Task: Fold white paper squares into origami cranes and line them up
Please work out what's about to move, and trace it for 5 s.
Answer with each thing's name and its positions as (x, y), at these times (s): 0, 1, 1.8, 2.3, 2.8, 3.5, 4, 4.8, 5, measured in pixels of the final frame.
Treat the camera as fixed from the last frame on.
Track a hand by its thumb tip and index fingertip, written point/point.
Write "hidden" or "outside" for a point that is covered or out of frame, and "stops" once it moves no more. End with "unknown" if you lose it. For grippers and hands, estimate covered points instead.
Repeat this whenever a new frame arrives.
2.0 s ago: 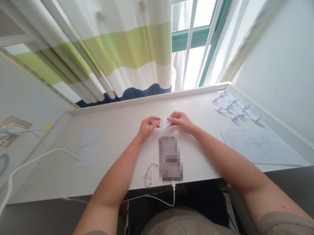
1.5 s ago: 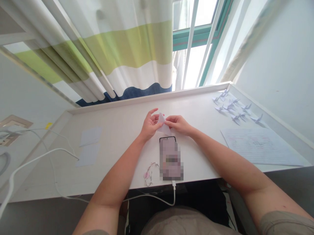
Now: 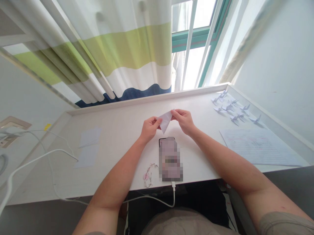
left hand: (164, 118)/(162, 122) (167, 121)/(167, 123) (167, 119)/(166, 124) (167, 119)/(165, 125) (166, 120)/(166, 123) (170, 126)/(169, 126) (171, 128)/(168, 131) (173, 131)/(170, 132) (173, 131)/(170, 133)
right hand: (171, 110)/(170, 116) (170, 112)/(170, 117) (164, 118)/(166, 124) (167, 114)/(167, 123) (167, 116)/(169, 121) (167, 113)/(171, 121) (176, 106)/(173, 113) stops

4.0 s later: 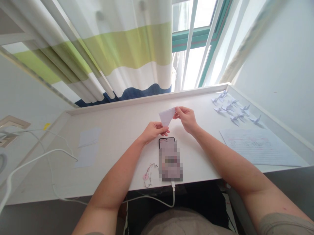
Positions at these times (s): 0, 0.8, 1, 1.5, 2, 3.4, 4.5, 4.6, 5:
left hand: (171, 128)/(168, 131) (173, 131)/(170, 132) (173, 131)/(170, 132) (169, 125)/(167, 128) (172, 127)/(168, 130) (170, 124)/(166, 127) (168, 123)/(165, 126) (168, 124)/(166, 127) (166, 120)/(159, 112)
right hand: (175, 106)/(173, 113) (175, 107)/(175, 112) (174, 107)/(175, 112) (171, 111)/(169, 117) (171, 109)/(171, 117) (179, 104)/(175, 114) (163, 116)/(165, 119) (166, 115)/(166, 119) (165, 120)/(165, 122)

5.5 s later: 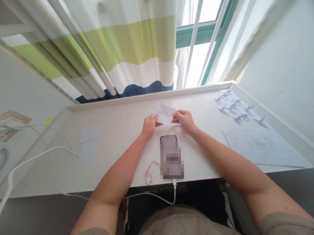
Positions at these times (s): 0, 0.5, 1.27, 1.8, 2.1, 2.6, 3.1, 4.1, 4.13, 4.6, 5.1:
left hand: (160, 114)/(161, 116) (162, 116)/(163, 117) (161, 114)/(161, 118) (158, 116)/(158, 115) (158, 116)/(159, 113) (163, 116)/(160, 112) (162, 116)/(160, 111) (164, 117)/(160, 113) (164, 117)/(160, 113) (163, 117)/(159, 110) (163, 118)/(153, 105)
right hand: (172, 115)/(174, 116) (172, 114)/(173, 114) (172, 114)/(173, 114) (173, 109)/(172, 112) (170, 112)/(169, 109) (169, 115)/(168, 112) (168, 117)/(168, 112) (168, 117)/(167, 110) (168, 117)/(167, 110) (168, 117)/(169, 110) (167, 117)/(169, 105)

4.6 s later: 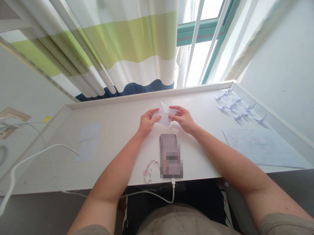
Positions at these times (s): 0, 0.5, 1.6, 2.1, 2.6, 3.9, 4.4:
creased white origami paper: (164, 114) (162, 111) (164, 117) stops
left hand: (162, 116)/(159, 109) (163, 117)/(153, 103) (166, 119)/(163, 115) (167, 119)/(164, 115) (166, 118)/(163, 116) (166, 118)/(165, 117) (167, 118)/(165, 119)
right hand: (168, 116)/(169, 108) (167, 116)/(169, 104) (166, 116)/(166, 115) (166, 117)/(166, 115) (165, 117)/(166, 116) (164, 118)/(165, 118) (165, 118)/(165, 120)

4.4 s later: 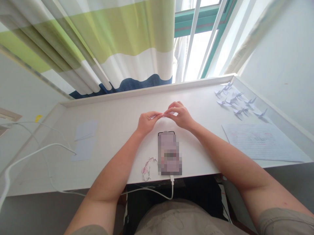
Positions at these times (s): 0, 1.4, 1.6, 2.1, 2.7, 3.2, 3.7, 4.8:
creased white origami paper: (163, 116) (166, 119) (166, 119) (166, 120) (167, 118) (167, 118) (167, 119) (169, 116)
left hand: (165, 115)/(163, 116) (167, 116)/(163, 117) (167, 116)/(163, 118) (167, 116)/(164, 119) (167, 117)/(165, 121) stops
right hand: (162, 114)/(163, 116) (167, 112)/(169, 110) (166, 112)/(168, 110) (166, 112)/(169, 110) (165, 112)/(169, 110) (165, 111)/(169, 110) (165, 112)/(169, 109) (164, 110)/(165, 113)

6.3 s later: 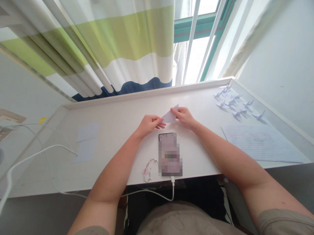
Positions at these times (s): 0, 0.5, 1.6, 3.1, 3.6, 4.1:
creased white origami paper: (169, 116) (166, 111) (163, 111) (164, 109) (163, 112) (161, 113)
left hand: (166, 118)/(165, 123) (158, 116)/(160, 115) (165, 117)/(159, 109) (159, 112)/(158, 110) (159, 111)/(158, 116) (158, 110)/(155, 108)
right hand: (171, 108)/(173, 117) (172, 104)/(172, 109) (163, 117)/(167, 112) (167, 108)/(170, 113) (166, 112)/(168, 107) (167, 112)/(167, 109)

